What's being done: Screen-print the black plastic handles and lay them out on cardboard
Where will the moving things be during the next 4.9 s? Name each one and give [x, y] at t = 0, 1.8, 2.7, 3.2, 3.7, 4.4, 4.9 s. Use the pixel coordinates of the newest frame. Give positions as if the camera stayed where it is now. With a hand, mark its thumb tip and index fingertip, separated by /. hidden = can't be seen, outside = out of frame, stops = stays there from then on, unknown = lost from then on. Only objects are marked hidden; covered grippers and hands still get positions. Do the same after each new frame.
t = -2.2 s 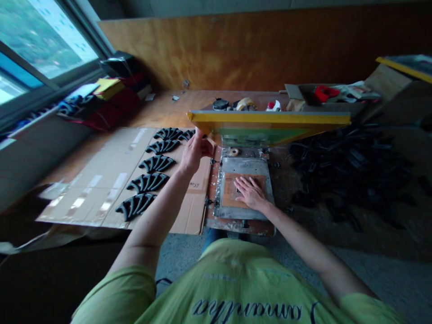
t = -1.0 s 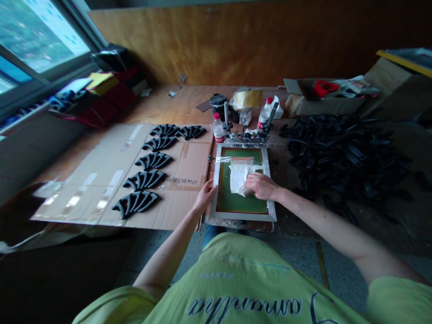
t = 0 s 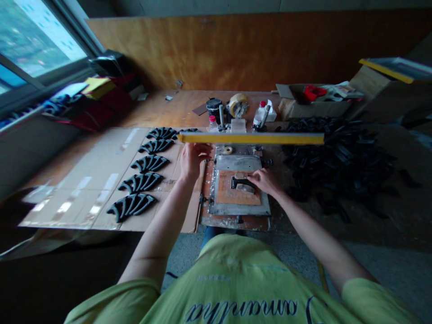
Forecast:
screen-printing frame with green mesh: [246, 141] [242, 175] [239, 180] [239, 179] [249, 122] stops
small squeegee: [238, 126] [238, 126] [236, 181] [234, 151] stops
black plastic handle: [242, 183] hidden [190, 192] stops
black plastic handle: hidden hidden hidden hidden [239, 182] [178, 195] [184, 195]
black plastic handle: hidden hidden hidden hidden [295, 195] [290, 192] [239, 183]
left hand: [188, 132]/[204, 141] [201, 170]/[208, 172] [213, 190]/[211, 183] [208, 177]/[209, 173] [197, 137]/[207, 138] [185, 193]/[185, 201] [193, 151]/[198, 156]

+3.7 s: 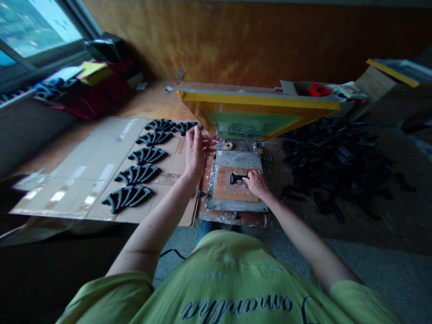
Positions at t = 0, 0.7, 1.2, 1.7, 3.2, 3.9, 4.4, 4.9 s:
screen-printing frame with green mesh: [251, 117] [253, 116] [253, 116] [240, 172] [240, 169] [250, 116] stops
black plastic handle: [238, 178] [175, 189] [182, 188] stops
black plastic handle: [293, 193] [288, 191] [238, 180] hidden hidden [216, 188] [169, 193] [171, 192]
left hand: [198, 129]/[208, 131] [183, 187]/[182, 196] [192, 144]/[197, 150] [202, 164]/[208, 165] [200, 161]/[207, 162] [222, 183]/[228, 188] [176, 188]/[181, 198] unknown
right hand: [243, 179]/[247, 179] [286, 199]/[287, 200] [241, 180]/[235, 178] unknown

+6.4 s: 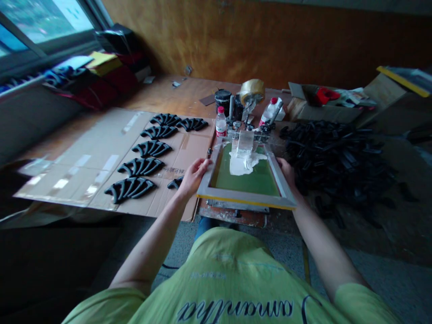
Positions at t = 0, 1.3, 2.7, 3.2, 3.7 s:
screen-printing frame with green mesh: [244, 170] [240, 177] [264, 114] [264, 114] [245, 169]
small squeegee: [245, 143] [243, 152] hidden hidden [245, 141]
black plastic handle: hidden hidden [290, 182] [240, 178] hidden
left hand: [209, 161]/[212, 163] [215, 177]/[213, 169] [176, 190]/[176, 200] [191, 137]/[198, 142] [205, 156]/[214, 158]

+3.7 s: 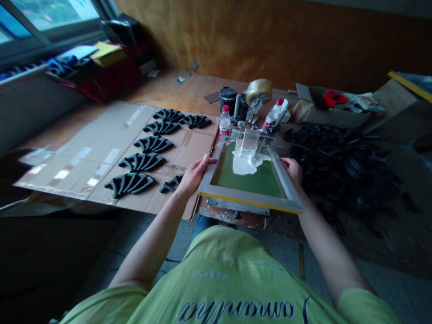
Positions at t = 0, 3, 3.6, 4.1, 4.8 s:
screen-printing frame with green mesh: [248, 170] [272, 119] stops
black plastic handle: [194, 178] [194, 178] [195, 178] [197, 165] [201, 133]
black plastic handle: [187, 180] [187, 180] [188, 179] [189, 166] [196, 132]
black plastic handle: [179, 184] [179, 184] [178, 181] [176, 164] [187, 129]
black plastic handle: hidden [172, 187] [170, 187] [173, 170] [182, 133]
black plastic handle: hidden hidden [162, 195] [165, 175] [175, 134]
black plastic handle: hidden [294, 178] [241, 179] stops
right hand: [278, 158]/[275, 153] [293, 185]/[294, 176] [244, 181]/[238, 177] [240, 178]/[236, 174] [249, 178]/[247, 176]

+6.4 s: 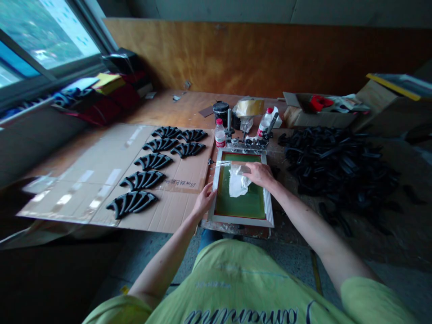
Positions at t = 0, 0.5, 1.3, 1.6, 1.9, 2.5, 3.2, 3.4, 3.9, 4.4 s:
screen-printing frame with green mesh: [242, 186] [241, 184] [240, 186] [246, 171] [257, 129] stops
small squeegee: [239, 169] [240, 186] [236, 170] [240, 148] stops
black plastic handle: hidden hidden hidden hidden [244, 186] [233, 192] [185, 189] [188, 187] stops
black plastic handle: hidden hidden hidden hidden hidden hidden [319, 209] [291, 200] [284, 201] [284, 201]
left hand: [216, 190]/[213, 183] [216, 190]/[214, 184] [217, 189]/[215, 183] [203, 159]/[212, 163] [202, 129]/[211, 130] [241, 193]/[243, 201] [191, 190]/[189, 197] [193, 189]/[191, 196] stops
right hand: [244, 174]/[245, 170] [244, 189]/[241, 191] [239, 178]/[235, 170] unknown

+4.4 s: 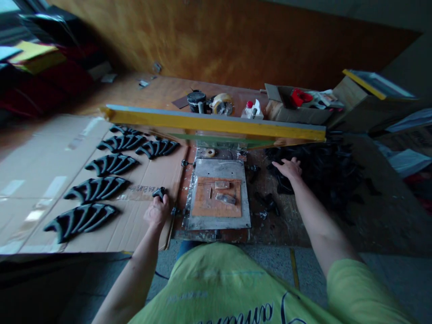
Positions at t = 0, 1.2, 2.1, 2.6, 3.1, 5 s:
screen-printing frame with green mesh: [217, 133] [217, 133] [217, 133] [218, 190] [216, 191] [247, 126]
small squeegee: [194, 167] [194, 167] [194, 167] [194, 167] [195, 197] hidden
black plastic handle: hidden [262, 184] [216, 190] hidden hidden hidden
left hand: [167, 195]/[163, 202] [170, 196]/[166, 199] [143, 148]/[160, 153] [169, 181]/[182, 181] [190, 200]/[188, 190] unknown
right hand: [273, 162]/[281, 161] [255, 184]/[259, 181] [208, 204]/[206, 186] [250, 171]/[249, 165] [219, 187]/[218, 186] [266, 189]/[260, 186]

